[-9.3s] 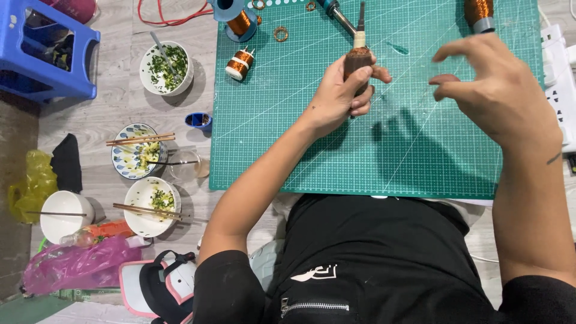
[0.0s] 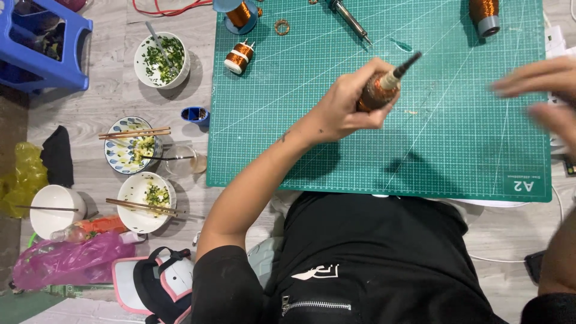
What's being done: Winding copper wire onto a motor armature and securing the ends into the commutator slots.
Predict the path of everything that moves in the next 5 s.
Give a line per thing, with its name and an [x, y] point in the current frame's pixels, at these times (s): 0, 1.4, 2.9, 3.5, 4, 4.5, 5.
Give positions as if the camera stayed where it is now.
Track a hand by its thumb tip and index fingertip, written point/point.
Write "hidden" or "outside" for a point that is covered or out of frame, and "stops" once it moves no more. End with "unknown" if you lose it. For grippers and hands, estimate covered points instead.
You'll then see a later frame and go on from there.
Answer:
motor armature with copper windings: [378, 91] [374, 85] [369, 72] stops
thin copper wire strand: hidden [404, 97] [401, 100] [443, 97] [466, 104] [466, 87] [415, 124]
left hand: [389, 113]/[396, 85] [387, 111]/[392, 85] [383, 89]/[388, 64] [385, 86]/[388, 64] [386, 90]/[389, 71] [387, 85]/[387, 69] [390, 90]/[388, 69]
right hand: [496, 108]/[482, 99] [416, 97]/[419, 93] [414, 106]/[417, 112] [464, 92]/[483, 126] [496, 91]/[511, 133] [550, 83]/[531, 74] [432, 124]/[428, 110]

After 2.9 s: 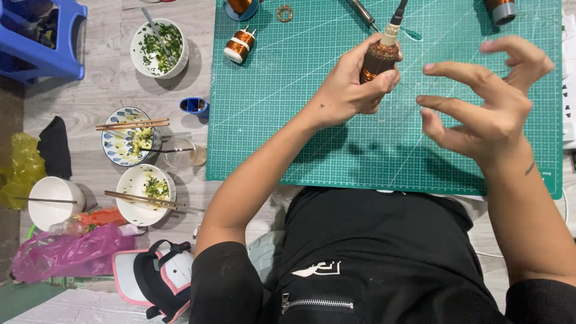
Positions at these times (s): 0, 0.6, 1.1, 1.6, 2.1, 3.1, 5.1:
motor armature with copper windings: [380, 61] [378, 58] [380, 61] [381, 58] [382, 61] [340, 34] [307, 6]
thin copper wire strand: [412, 91] [458, 89] [482, 96] [483, 78] [426, 117] hidden hidden
left hand: [395, 79]/[400, 52] [397, 76]/[400, 52] [398, 81]/[401, 60] [400, 75]/[400, 57] [402, 81]/[401, 58] [359, 47]/[361, 27] [349, 27]/[336, 20]
right hand: [425, 98]/[428, 104] [481, 84]/[499, 121] [516, 83]/[530, 128] outside/[557, 65] [445, 117]/[441, 103] [547, 97]/[537, 99] outside

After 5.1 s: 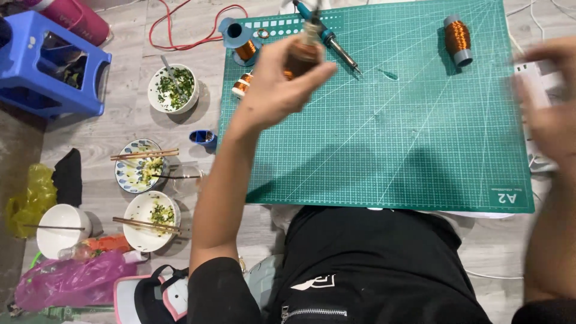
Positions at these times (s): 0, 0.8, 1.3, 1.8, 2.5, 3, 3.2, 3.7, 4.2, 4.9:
motor armature with copper windings: [302, 57] [341, 75] [330, 71] [335, 75] [361, 94] [359, 68] [358, 78] [358, 102] [359, 109] [388, 94]
thin copper wire strand: hidden [360, 102] [367, 85] [371, 74] [375, 77] [352, 96] [366, 94] [372, 89] [370, 90] [392, 118]
left hand: [334, 71]/[324, 66] [355, 65]/[354, 78] [328, 54]/[352, 54] [340, 60]/[352, 60] [360, 104]/[369, 77] [361, 81]/[353, 51] [362, 90]/[357, 63] [356, 117]/[363, 80] [351, 117]/[354, 95] [382, 111]/[381, 81]
right hand: [517, 77]/[529, 50] [367, 114]/[376, 86] [381, 85]/[374, 87] [388, 75]/[381, 73] [392, 74]/[380, 71] [362, 104]/[355, 107] [375, 94]/[370, 94] [378, 83]/[375, 85] [377, 84]/[373, 86] [401, 127]/[397, 133]

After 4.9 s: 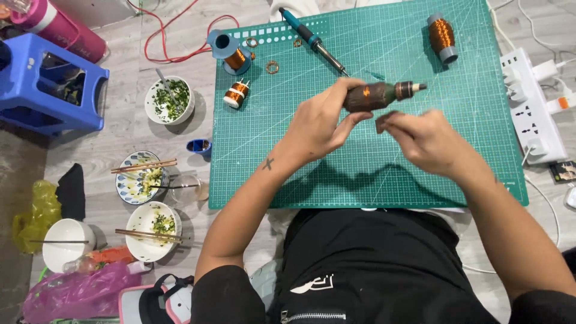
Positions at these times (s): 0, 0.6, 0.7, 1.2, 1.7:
motor armature with copper windings: [369, 96] [357, 138] [358, 152] [361, 140] [371, 170]
thin copper wire strand: [377, 120] hidden hidden hidden [375, 152]
left hand: [365, 113]/[362, 84] [341, 138]/[344, 129] [343, 146]/[350, 139] [347, 144]/[351, 127] [355, 161]/[367, 152]
right hand: [386, 128]/[383, 133] [372, 147]/[373, 147] [375, 148]/[369, 145] [379, 163]/[365, 159] [392, 154]/[382, 150]

